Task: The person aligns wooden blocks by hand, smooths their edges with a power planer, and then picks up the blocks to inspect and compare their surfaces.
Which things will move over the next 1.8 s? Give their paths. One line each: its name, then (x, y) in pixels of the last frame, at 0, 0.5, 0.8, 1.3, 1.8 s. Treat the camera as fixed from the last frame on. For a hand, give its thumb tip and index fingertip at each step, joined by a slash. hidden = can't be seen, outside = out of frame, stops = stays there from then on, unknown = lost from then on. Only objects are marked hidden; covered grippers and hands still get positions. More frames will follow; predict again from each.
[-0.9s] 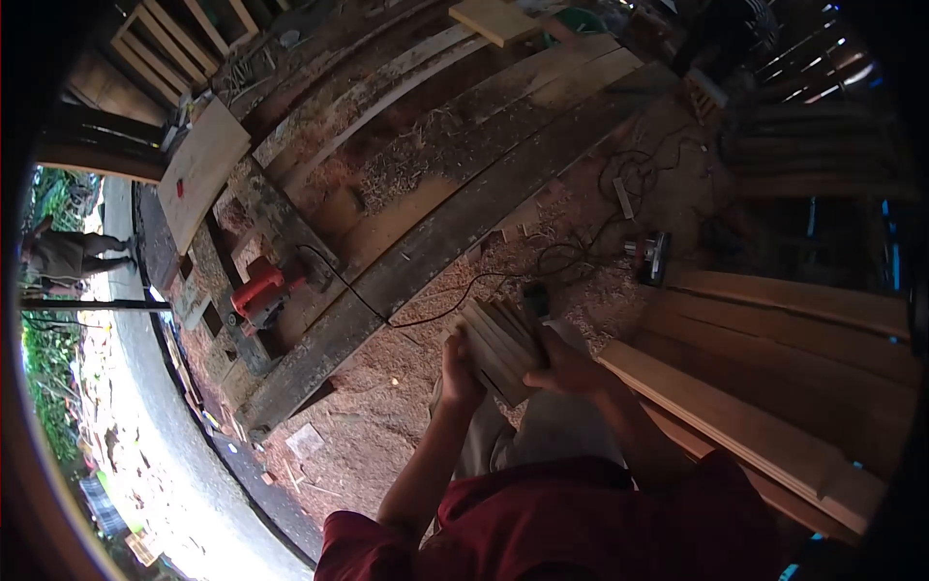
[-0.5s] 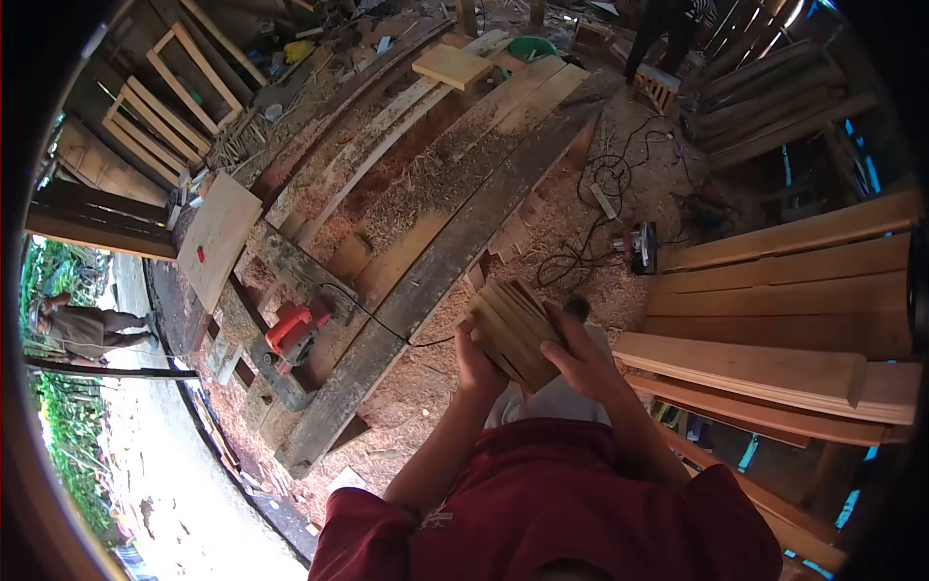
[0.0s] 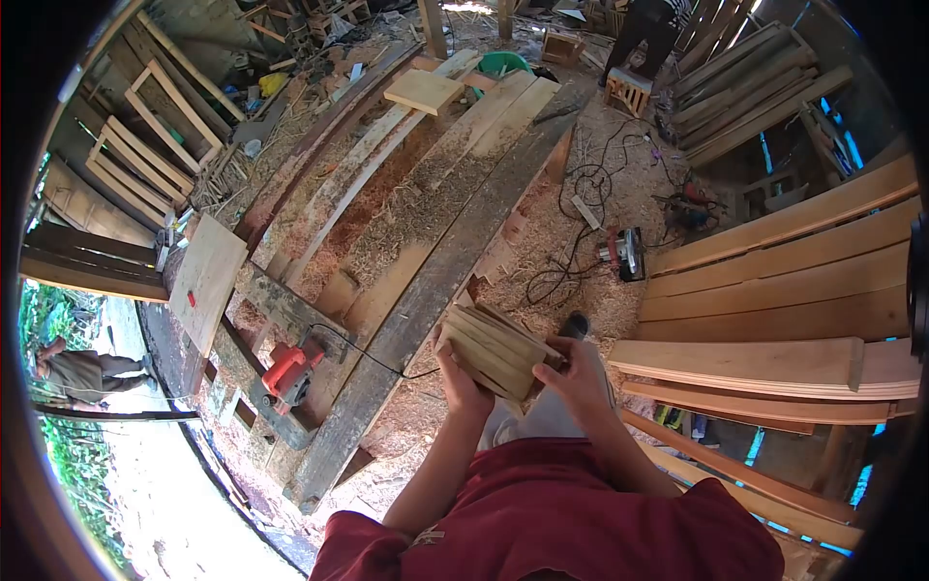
stack of wooden blocks: (495, 353) (527, 334) (557, 297) (585, 232) (598, 202)
left hand: (444, 341)/(452, 322) (489, 314)/(497, 319) (529, 285)/(529, 293) (571, 225)/(554, 226) (586, 192)/(576, 200)
right hand: (534, 369)/(545, 339) (552, 337)/(554, 312) (573, 289)/(582, 275) (640, 214)/(635, 215) (651, 206)/(645, 207)

